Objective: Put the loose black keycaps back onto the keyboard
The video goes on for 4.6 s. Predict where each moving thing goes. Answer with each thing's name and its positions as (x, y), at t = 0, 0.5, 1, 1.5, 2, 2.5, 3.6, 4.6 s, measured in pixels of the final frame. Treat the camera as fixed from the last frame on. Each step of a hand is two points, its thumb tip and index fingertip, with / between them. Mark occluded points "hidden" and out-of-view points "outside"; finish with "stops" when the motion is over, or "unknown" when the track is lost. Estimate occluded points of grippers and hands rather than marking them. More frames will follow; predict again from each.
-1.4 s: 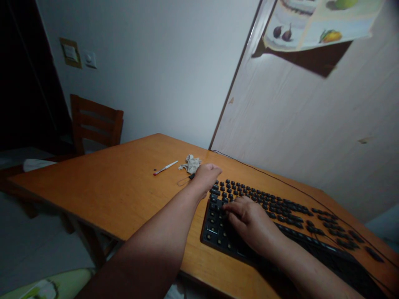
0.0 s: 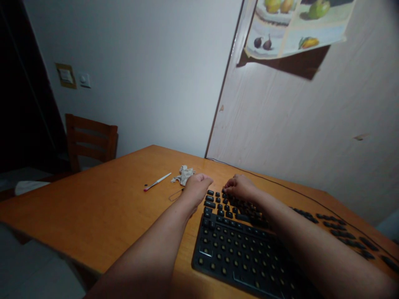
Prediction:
black keycap: (224, 191) (224, 191) (224, 191) (225, 211) (223, 224) (221, 226) (220, 225) (224, 224)
right hand: (225, 191)/(226, 189) (226, 191)/(225, 191) (225, 190)/(227, 191) (228, 215)/(228, 214) (227, 230)/(227, 229) (225, 231)/(226, 230) (225, 231)/(228, 232) (229, 228)/(228, 232)

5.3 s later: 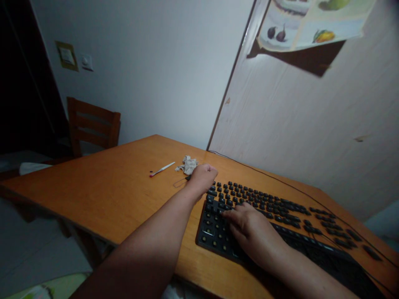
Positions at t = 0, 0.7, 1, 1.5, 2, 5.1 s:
left hand: (217, 173)/(216, 177) (217, 173)/(216, 177) (216, 171)/(215, 175) (212, 166)/(210, 169) (200, 161)/(199, 163) (196, 173)/(197, 177)
right hand: (234, 224)/(221, 222) (234, 222)/(223, 221) (245, 211)/(236, 207) (312, 190)/(299, 181) (343, 182)/(328, 173) (321, 183)/(311, 175)

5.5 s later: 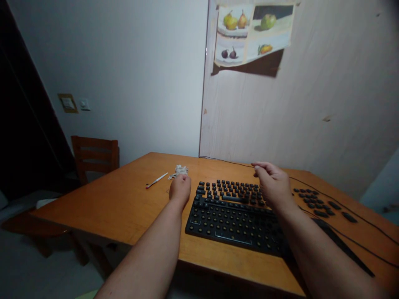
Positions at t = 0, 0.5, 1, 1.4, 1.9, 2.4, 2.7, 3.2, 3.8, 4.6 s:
black keycap: (219, 181) (219, 181) (219, 181) (219, 181) (219, 182) (218, 181) (219, 181) (216, 191) (214, 205) (214, 205)
right hand: (257, 167)/(252, 164) (230, 176)/(229, 177) (223, 180)/(223, 179) (221, 181)/(221, 180) (221, 182)/(220, 181) (221, 182)/(221, 182) (221, 182)/(223, 182) (217, 192)/(218, 191) (218, 209)/(218, 208) (217, 208)/(219, 210)

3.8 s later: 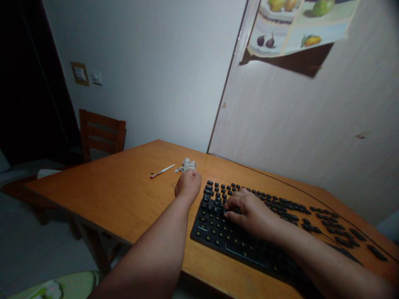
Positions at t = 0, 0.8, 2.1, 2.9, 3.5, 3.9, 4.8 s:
right hand: (228, 215)/(228, 214) (226, 214)/(229, 216) (227, 216)/(231, 219) (230, 213)/(231, 220) (234, 219)/(227, 223) (234, 220)/(226, 223) (244, 191)/(240, 193)

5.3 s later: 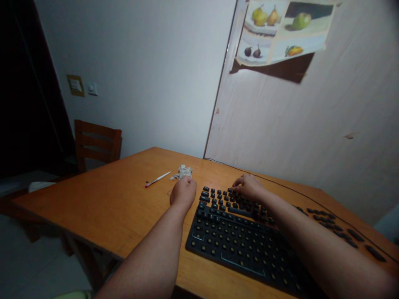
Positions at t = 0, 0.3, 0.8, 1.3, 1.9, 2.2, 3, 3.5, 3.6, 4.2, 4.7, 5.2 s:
black keycap: (229, 189) (230, 189) (230, 189) (230, 189) (228, 188) (227, 200) (225, 220) stops
right hand: (234, 188)/(235, 188) (231, 190)/(231, 189) (232, 190)/(231, 190) (231, 190)/(231, 190) (230, 189)/(230, 191) (230, 203)/(231, 203) (227, 225)/(228, 226) (227, 224)/(230, 227) (228, 224)/(230, 227) stops

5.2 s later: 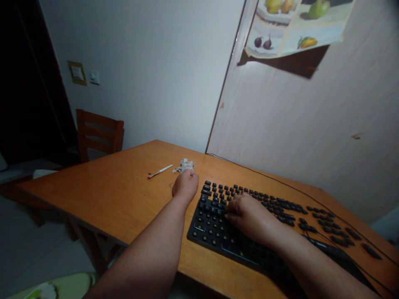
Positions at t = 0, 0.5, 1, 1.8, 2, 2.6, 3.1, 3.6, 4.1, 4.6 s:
right hand: (231, 216)/(232, 221) (240, 220)/(235, 227) (237, 222)/(231, 228) (235, 222)/(229, 226) (235, 221)/(230, 226) (254, 193)/(247, 195) (252, 186)/(250, 187) (239, 185)/(238, 184) (235, 184)/(236, 183) (236, 187)/(236, 186)

